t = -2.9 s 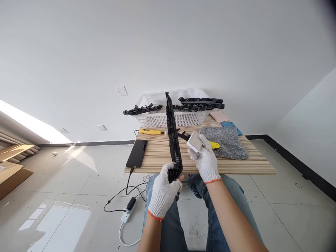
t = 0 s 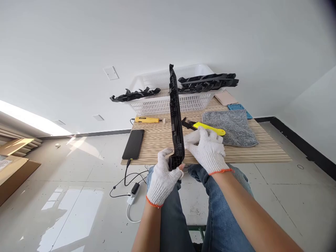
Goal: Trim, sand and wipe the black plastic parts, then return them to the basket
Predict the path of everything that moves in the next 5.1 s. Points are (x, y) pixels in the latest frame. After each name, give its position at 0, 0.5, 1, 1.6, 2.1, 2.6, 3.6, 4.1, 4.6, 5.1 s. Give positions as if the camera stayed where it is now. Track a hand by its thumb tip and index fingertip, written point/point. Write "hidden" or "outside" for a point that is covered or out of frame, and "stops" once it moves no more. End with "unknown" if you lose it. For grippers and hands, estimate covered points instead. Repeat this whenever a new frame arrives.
white sanding block: (192, 137) (192, 137) (198, 136) (195, 139) (187, 145) (183, 157) (196, 149) (209, 168) (194, 133) (187, 149)
right hand: (185, 143)/(199, 128) (185, 144)/(203, 130) (188, 145)/(203, 129) (187, 151)/(204, 130) (182, 158)/(192, 133) (187, 152)/(186, 145) (199, 147)/(202, 138) (202, 143)/(208, 157) (211, 127)/(205, 136) (188, 149)/(188, 138)

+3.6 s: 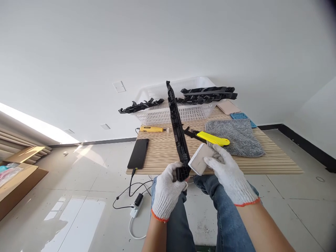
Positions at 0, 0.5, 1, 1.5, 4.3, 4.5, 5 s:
white sanding block: (202, 159) (216, 180) (198, 143) (192, 159) (205, 147) stops
right hand: (205, 157)/(208, 147) (208, 153)/(215, 167) (215, 137)/(210, 146) (194, 159)/(193, 147) (186, 189)/(188, 191) (189, 185)/(192, 192) (185, 183)/(188, 184)

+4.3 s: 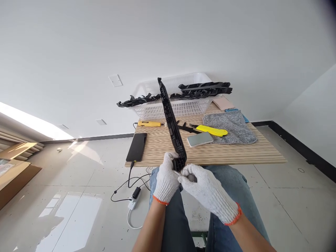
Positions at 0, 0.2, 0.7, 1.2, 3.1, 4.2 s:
long black plastic part: hidden (172, 123) (171, 122) (170, 120) (167, 121) (188, 148)
right hand: (182, 178)/(184, 180) (185, 175)/(188, 180) (182, 172)/(184, 173) (185, 172)/(182, 176) (191, 149)/(186, 150) (211, 180)/(212, 185)

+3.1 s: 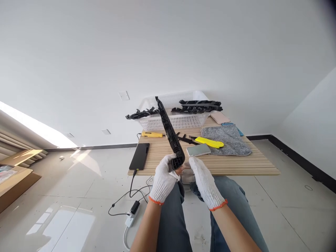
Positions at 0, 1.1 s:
long black plastic part: (169, 132) (188, 157)
left hand: (183, 165)/(177, 157) (169, 197)/(157, 207)
right hand: (190, 159)/(186, 160) (209, 188)/(210, 194)

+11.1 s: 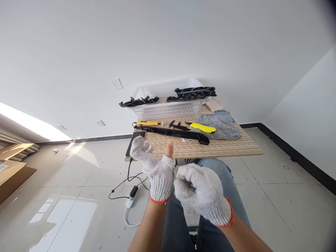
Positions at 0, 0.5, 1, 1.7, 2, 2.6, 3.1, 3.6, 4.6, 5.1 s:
long black plastic part: (172, 132) (172, 132) (172, 132) (166, 134) (172, 133) (133, 133) (158, 122) (161, 129) (158, 121) (169, 115)
white sanding block: (188, 139) (188, 139) (188, 139) (188, 139) (188, 139) (188, 139) (187, 135) (186, 132) (182, 134) (184, 129)
right hand: (178, 181)/(173, 185) (171, 170)/(164, 163) (170, 184)/(164, 178) (193, 138)/(201, 129) (198, 137)/(202, 134) (182, 162)/(187, 160) (182, 130)/(181, 132) (201, 136)/(190, 129) (190, 130)/(185, 129) (192, 126)/(189, 121)

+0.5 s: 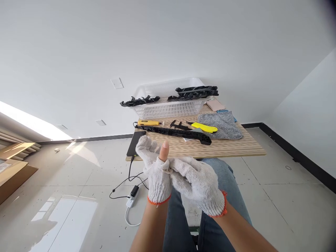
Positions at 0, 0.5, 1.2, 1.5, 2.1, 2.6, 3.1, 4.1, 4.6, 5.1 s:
long black plastic part: (174, 132) (174, 132) (167, 134) (174, 132) (135, 132) (160, 121) (163, 128) (160, 120) (171, 114) (173, 112)
white sanding block: (189, 139) (189, 139) (189, 139) (189, 139) (189, 139) (189, 135) (188, 132) (184, 133) (186, 128) (181, 139)
right hand: (174, 170)/(166, 163) (172, 183)/(166, 178) (195, 138)/(204, 128) (200, 137)/(204, 134) (184, 162)/(189, 160) (184, 129)/(183, 131) (203, 135)/(191, 128) (192, 130)/(187, 128) (194, 126)/(191, 120) (185, 136)/(181, 135)

